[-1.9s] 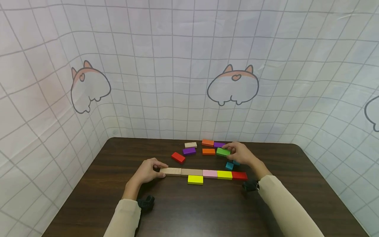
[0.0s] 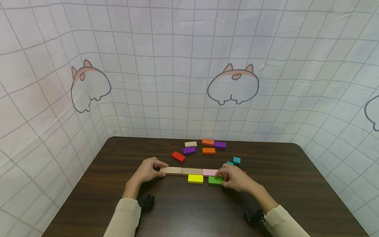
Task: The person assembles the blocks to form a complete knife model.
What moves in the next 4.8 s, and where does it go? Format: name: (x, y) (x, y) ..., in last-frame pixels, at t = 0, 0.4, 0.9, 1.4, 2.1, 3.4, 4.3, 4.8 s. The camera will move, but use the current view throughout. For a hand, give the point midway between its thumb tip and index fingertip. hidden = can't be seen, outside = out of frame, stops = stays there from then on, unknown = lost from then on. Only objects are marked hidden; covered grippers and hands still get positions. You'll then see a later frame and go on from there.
orange rectangular block: (209, 151) (209, 151) (209, 151) (209, 151) (209, 151) (209, 151) (209, 155) (216, 157)
right hand: (217, 178) (217, 179) (216, 178) (213, 178) (212, 177) (209, 150) (210, 154) (216, 157)

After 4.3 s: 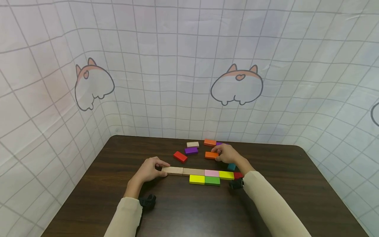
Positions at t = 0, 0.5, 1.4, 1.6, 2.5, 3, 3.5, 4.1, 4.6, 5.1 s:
orange rectangular block: (211, 155) (218, 158) (229, 176) (230, 179) stops
right hand: (212, 154) (218, 157) (230, 175) (231, 177) (229, 180) (229, 180) (229, 180) (229, 180) (235, 162) (237, 160)

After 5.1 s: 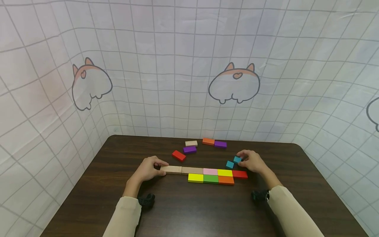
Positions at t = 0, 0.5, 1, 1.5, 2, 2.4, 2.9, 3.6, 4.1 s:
small teal square block: (237, 160) (242, 163) (243, 175) (240, 180) stops
right hand: (235, 158) (240, 161) (240, 172) (237, 177) (237, 179) (236, 179) (236, 179) (217, 161) (192, 158)

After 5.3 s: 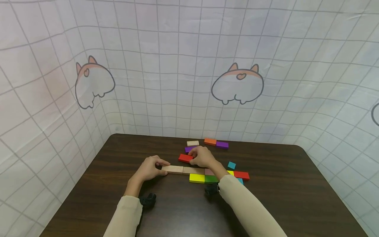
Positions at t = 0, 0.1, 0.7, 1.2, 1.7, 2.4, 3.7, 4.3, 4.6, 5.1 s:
red rectangular block: (185, 159) (189, 159) (207, 169) (207, 185) (202, 187) (200, 187) (197, 186) stops
right hand: (189, 158) (191, 158) (210, 168) (211, 182) (206, 184) (204, 185) (201, 184) (200, 184) (201, 182) (206, 166)

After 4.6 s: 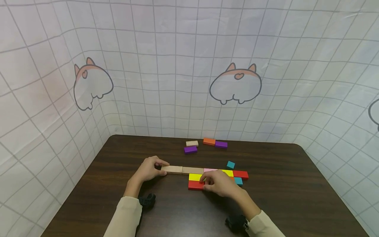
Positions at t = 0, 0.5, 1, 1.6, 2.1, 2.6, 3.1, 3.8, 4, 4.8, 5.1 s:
purple rectangular block: (191, 149) (191, 149) (191, 149) (191, 150) (190, 150) (191, 155) (196, 158) (209, 165) (214, 169) (218, 187) (216, 187)
right hand: (201, 182) (205, 166) (196, 154) (193, 149) (191, 150) (192, 155) (198, 156) (211, 164) (216, 168) (220, 184) (218, 185)

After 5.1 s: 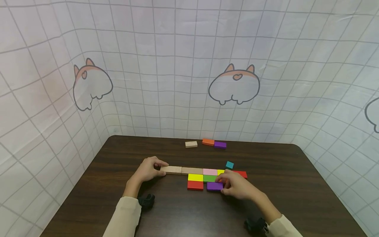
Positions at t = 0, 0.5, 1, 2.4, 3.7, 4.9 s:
purple rectangular block: (220, 145) (220, 145) (220, 145) (220, 145) (220, 145) (223, 153)
right hand: (217, 184) (214, 184) (214, 184) (210, 160) (220, 144) (222, 152)

